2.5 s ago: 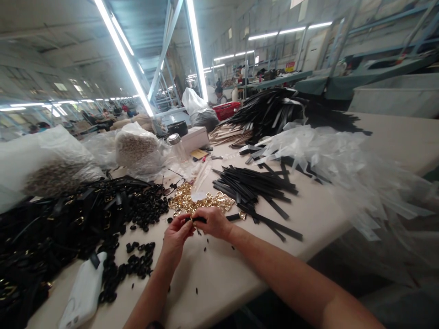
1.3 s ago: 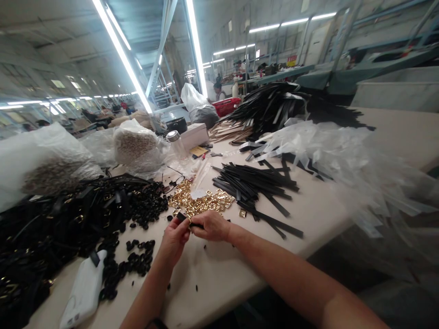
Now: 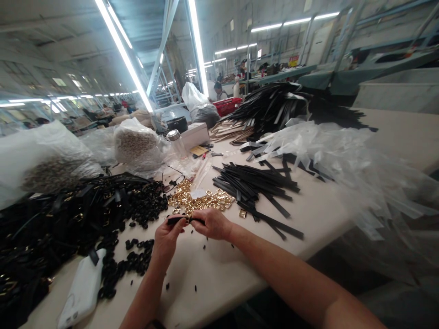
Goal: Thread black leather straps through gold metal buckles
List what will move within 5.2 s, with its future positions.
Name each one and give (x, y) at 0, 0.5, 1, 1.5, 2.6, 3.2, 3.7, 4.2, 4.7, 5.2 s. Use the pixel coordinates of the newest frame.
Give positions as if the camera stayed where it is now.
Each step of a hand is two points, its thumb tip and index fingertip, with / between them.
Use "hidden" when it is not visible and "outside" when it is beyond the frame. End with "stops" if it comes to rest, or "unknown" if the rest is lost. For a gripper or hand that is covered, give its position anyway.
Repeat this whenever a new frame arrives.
black leather strap with gold buckle: (187, 219) (187, 219) (192, 219) (192, 220) (191, 198) (192, 187) (184, 195) stops
left hand: (186, 219)/(184, 218) (189, 218)/(183, 219) (189, 220)/(186, 211) (188, 223)/(188, 220) (190, 218)/(190, 219) (188, 214)/(189, 212) (163, 220)/(165, 220) (182, 213)/(180, 219) (192, 216)/(190, 214) (186, 213)/(185, 209)
right hand: (193, 223)/(195, 227) (192, 222)/(195, 227) (192, 221)/(194, 226) (192, 222)/(196, 223) (187, 217)/(185, 217) (192, 208)/(190, 208) (191, 212)/(195, 216) stops

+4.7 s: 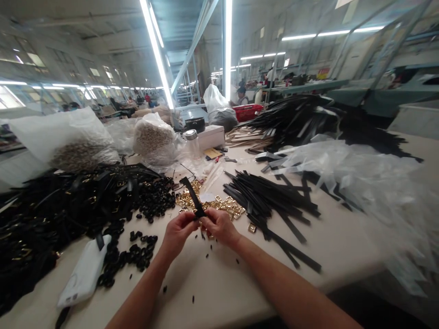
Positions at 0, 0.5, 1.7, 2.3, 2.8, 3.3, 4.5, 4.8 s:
black leather strap with gold buckle: (195, 200) (195, 200) (191, 204) (187, 212) (187, 213) (187, 218) hidden hidden
left hand: (199, 222)/(197, 219) (194, 217)/(193, 212) (199, 223)/(199, 221) (191, 214)/(191, 211) (197, 217)/(196, 216) (200, 221)/(200, 220) unknown
right hand: (199, 218)/(201, 222) (199, 218)/(200, 222) (200, 227)/(197, 226) (202, 224)/(202, 229) (203, 223)/(202, 228) (201, 228)/(198, 232) (224, 199)/(223, 203) (233, 196)/(230, 195)

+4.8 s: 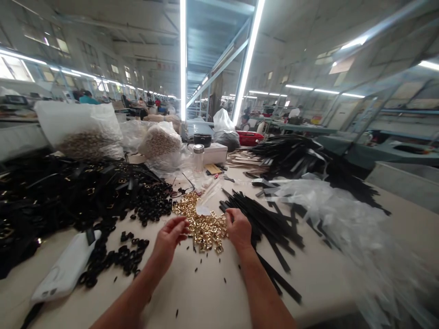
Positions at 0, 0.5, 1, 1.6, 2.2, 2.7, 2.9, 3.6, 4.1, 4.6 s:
black leather strap: hidden hidden (253, 253) (200, 229) (201, 225) (220, 220) (203, 234) (202, 235) (203, 236) (205, 239)
left hand: (182, 224)/(183, 219) (205, 253)/(211, 254) (205, 251)/(210, 251) (190, 223)/(190, 218) (189, 222)/(186, 216) (201, 235)/(199, 236) (185, 220)/(187, 216) (190, 224)/(187, 218) (191, 224)/(188, 217) (197, 235)/(200, 234)
right hand: (229, 213)/(227, 212) (243, 234)/(244, 232) (256, 246)/(255, 246) (205, 221)/(201, 223) (203, 228)/(202, 225) (218, 210)/(210, 214) (206, 226)/(210, 247) (197, 238)/(198, 234) (200, 237)/(202, 239) (200, 239)/(201, 241)

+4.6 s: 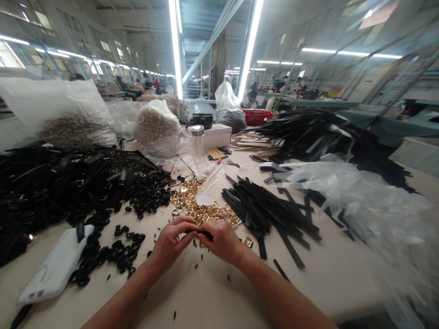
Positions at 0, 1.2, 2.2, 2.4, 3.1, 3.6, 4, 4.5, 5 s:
black leather strap: (205, 235) (199, 232) (207, 227) stops
left hand: (195, 231)/(200, 231) (192, 223)/(189, 210) (139, 241)/(143, 237) (152, 232)/(156, 230) (163, 228)/(168, 228) (173, 223)/(173, 225) (193, 220)/(188, 226) (195, 219)/(192, 224) (196, 221)/(194, 218)
right hand: (200, 234)/(202, 237) (194, 233)/(193, 229) (203, 226)/(204, 229) stops

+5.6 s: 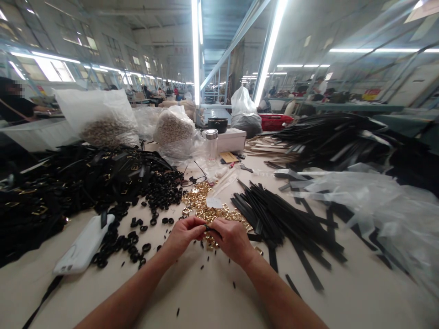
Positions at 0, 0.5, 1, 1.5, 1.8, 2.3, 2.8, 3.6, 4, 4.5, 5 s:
left hand: (207, 227)/(206, 224) (204, 223)/(203, 221) (204, 222)/(203, 220) (207, 228)/(209, 219) (208, 229)/(210, 220) (205, 226)/(207, 220) (204, 226)/(207, 223) (201, 223)/(203, 220) (200, 221)/(202, 218) (200, 221)/(202, 217) (198, 218)/(201, 213)
right hand: (209, 229)/(211, 232) (209, 229)/(208, 224) (210, 226)/(209, 225) (203, 242)/(205, 236) (206, 239)/(208, 238) (205, 239)/(212, 239) (207, 237)/(212, 239) (208, 235)/(212, 238) (208, 234)/(210, 236) stops

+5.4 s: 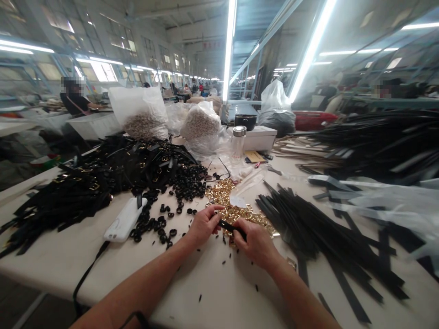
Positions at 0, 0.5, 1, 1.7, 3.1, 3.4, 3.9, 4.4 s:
left hand: (223, 213)/(224, 209) (227, 218)/(231, 213) (206, 208)/(210, 204) (171, 193)/(174, 192) (225, 221)/(223, 216) (223, 226)/(220, 224) (225, 222)/(220, 220) (223, 227)/(220, 227)
right hand: (236, 230)/(235, 233) (229, 230)/(228, 224) (233, 227)/(236, 230) (235, 225)/(237, 228) (234, 228)/(235, 231) (230, 233)/(231, 234) (232, 230)/(232, 232) (229, 234)/(228, 232)

